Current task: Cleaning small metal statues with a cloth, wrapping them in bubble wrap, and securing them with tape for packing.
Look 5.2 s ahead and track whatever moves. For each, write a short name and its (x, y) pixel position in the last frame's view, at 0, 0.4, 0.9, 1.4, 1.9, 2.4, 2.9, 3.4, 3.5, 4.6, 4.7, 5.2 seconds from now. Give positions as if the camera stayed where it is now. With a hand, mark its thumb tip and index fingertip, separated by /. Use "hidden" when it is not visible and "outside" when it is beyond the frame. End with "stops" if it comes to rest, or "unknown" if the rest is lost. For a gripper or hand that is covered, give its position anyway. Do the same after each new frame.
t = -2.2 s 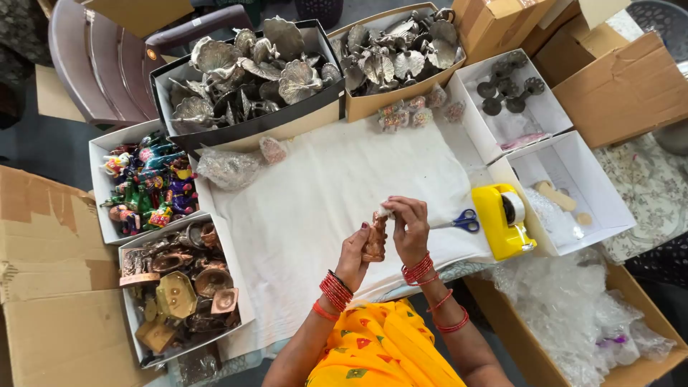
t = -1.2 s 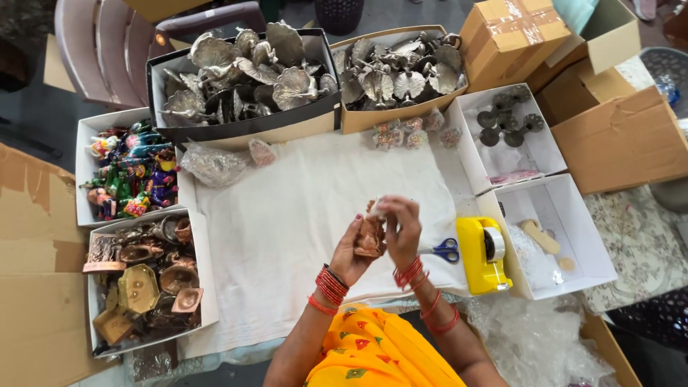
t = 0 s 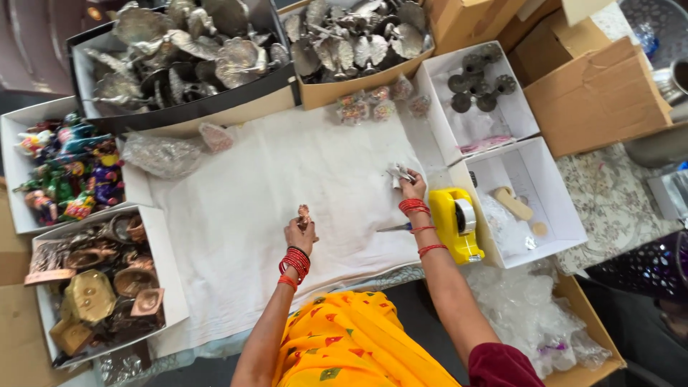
small copper statue: (304, 218) (296, 207) (298, 203) (290, 218) (273, 251) stops
clear bubble wrap sheet: (505, 226) (505, 226) (505, 226) (522, 176) (355, 173) (346, 184) (293, 197) (299, 203) (297, 189) (307, 193) (304, 189) (307, 209)
left hand: (312, 221)/(301, 217) (306, 217)/(289, 205) (313, 211)/(289, 203) (314, 200)/(298, 188) (325, 205)/(313, 181) (320, 219)/(314, 200) (311, 221)/(302, 208) (290, 218)/(272, 196) (327, 247)/(304, 210) (321, 256)/(319, 261) (317, 254)/(315, 257) (320, 239)/(302, 221)
right hand: (401, 176)/(406, 168) (409, 185)/(418, 167) (517, 231)/(523, 212) (542, 180)/(536, 173) (390, 183)/(369, 176) (388, 180)/(366, 170) (332, 223)/(329, 216) (349, 213)/(351, 200) (352, 212)/(350, 195) (357, 183)/(366, 166) (361, 183)/(371, 165) (341, 184)/(342, 158)

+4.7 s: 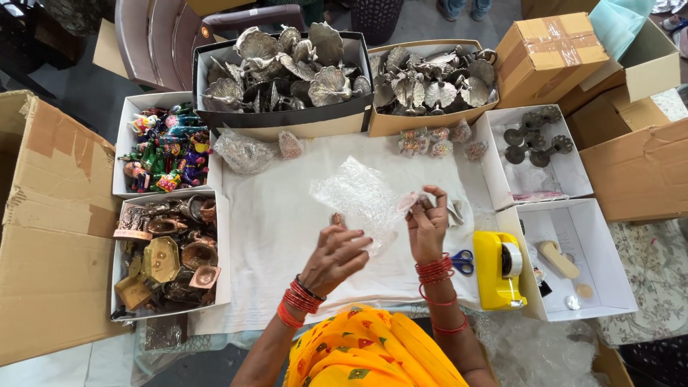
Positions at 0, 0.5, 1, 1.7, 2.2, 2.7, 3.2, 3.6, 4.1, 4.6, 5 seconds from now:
clear bubble wrap sheet: (360, 200) (365, 214) (362, 199) (365, 206) (364, 195) (366, 210) (362, 193) (353, 189) (350, 179) (372, 221) (375, 233)
left hand: (364, 258)/(364, 259) (374, 241)/(360, 223) (367, 221)/(349, 219) (339, 221)/(333, 212) (341, 218)/(335, 200) (344, 225)/(352, 211) (281, 194)/(332, 196) (312, 223)/(339, 204) (347, 207)/(344, 216) (350, 231)/(342, 224) (363, 251)/(349, 245)
right hand: (415, 203)/(427, 188) (403, 194)/(408, 173) (380, 217)/(379, 211) (413, 206)/(416, 207) (380, 228)/(415, 176) (402, 205)/(382, 187) (419, 189)/(409, 196) (411, 198)/(405, 198) (406, 197)/(403, 196) (418, 221)/(413, 224) (418, 228)/(417, 233)

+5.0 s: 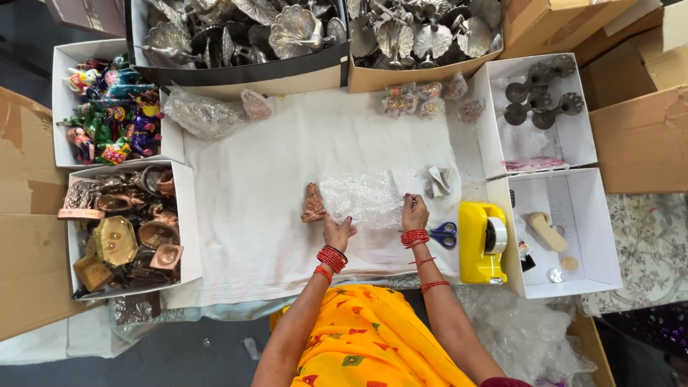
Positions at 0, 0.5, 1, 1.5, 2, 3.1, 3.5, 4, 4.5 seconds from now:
small copper statue: (313, 203) (313, 203) (308, 212) (302, 179) (337, 202) (355, 199) (359, 201) stops
clear bubble wrap sheet: (362, 199) (356, 195) (357, 190) (361, 193) (353, 203) stops
left hand: (349, 218)/(335, 211) (313, 222)/(289, 213) (308, 223)/(311, 210) (296, 195)/(297, 184) (339, 216)/(334, 203) (357, 207)/(363, 199) (361, 211)/(365, 207) (361, 236)/(366, 241) (339, 239)/(349, 230)
right hand: (408, 194)/(407, 198) (397, 198)/(406, 203) (400, 204)/(402, 204) (395, 213)/(396, 213) (393, 212)/(392, 214) (397, 213)/(398, 215) (397, 214)/(398, 215) (389, 214)/(397, 213) (391, 217)/(396, 214)

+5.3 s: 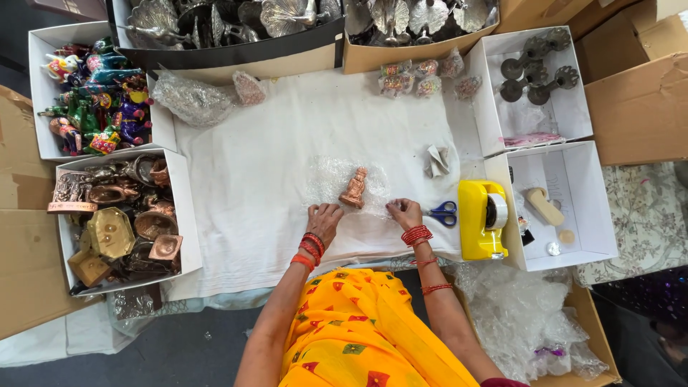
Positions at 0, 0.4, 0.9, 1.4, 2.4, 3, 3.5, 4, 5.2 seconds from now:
small copper statue: (355, 188) (355, 188) (352, 196) (343, 193) stops
clear bubble wrap sheet: (348, 187) (345, 196) (343, 195) (339, 192) (335, 189) (338, 191) (336, 195) (338, 195) (333, 191)
left hand: (328, 222)/(341, 214) (340, 218)/(338, 213) (356, 200)/(339, 181) (355, 191)/(325, 187) (350, 189)/(320, 179) (317, 203)/(292, 197) (309, 199)/(289, 186) (313, 189)/(297, 182) (309, 184)/(305, 182)
right hand: (388, 204)/(390, 205) (390, 206)/(392, 204) (380, 208)/(391, 196) (381, 201)/(384, 206) (376, 201)/(382, 209) (376, 211)/(381, 213) (366, 231)/(373, 231) (365, 232)/(369, 234) (383, 195)/(375, 173)

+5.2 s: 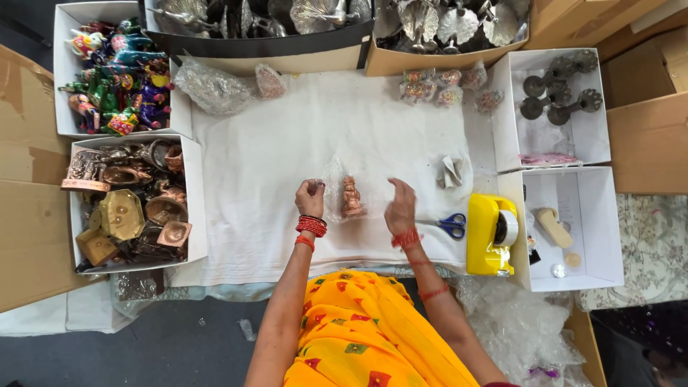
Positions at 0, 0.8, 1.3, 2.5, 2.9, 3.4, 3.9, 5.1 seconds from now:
small copper statue: (351, 198) (350, 202) (350, 200) (366, 207) (363, 202) (360, 202) (360, 205) (347, 193)
clear bubble wrap sheet: (346, 193) (334, 197) (349, 195) (369, 202) (363, 197) (361, 197) (360, 200) (348, 194)
left hand: (322, 184)/(319, 182) (318, 186)/(316, 184) (343, 183)/(343, 179) (359, 214)/(363, 205) (362, 217)/(366, 206) (362, 226)/(366, 213) (339, 197)/(342, 193) (352, 192)/(343, 193)
right hand: (396, 202)/(391, 179) (354, 195)/(348, 190) (364, 209)/(348, 198) (386, 193)/(382, 199) (380, 195)/(379, 199) (372, 197)/(373, 197) (354, 219)/(357, 200) (354, 232)/(339, 216)

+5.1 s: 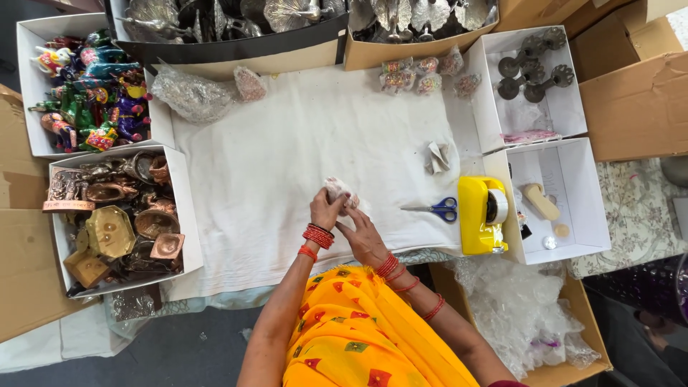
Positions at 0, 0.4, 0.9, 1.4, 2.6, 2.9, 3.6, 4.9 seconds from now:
small copper statue: (342, 197) (348, 172) (352, 179) (350, 174) (356, 187) (348, 185) (360, 188) (359, 205)
clear bubble wrap sheet: (343, 198) (349, 173) (358, 185) (357, 181) (358, 189) (353, 187) (363, 193) (360, 208)
left hand: (347, 195)/(338, 197) (348, 173)/(346, 167) (359, 177)/(349, 167) (352, 171)/(343, 163) (358, 190)/(353, 178) (351, 183)/(346, 175) (369, 191)/(353, 183) (369, 208)/(354, 196)
right hand: (352, 235)/(336, 221) (393, 172)/(397, 152) (374, 206)/(373, 163) (364, 200)/(384, 171) (389, 188)/(364, 175) (370, 213)/(361, 201) (368, 202)/(360, 203) (375, 216)/(368, 221)

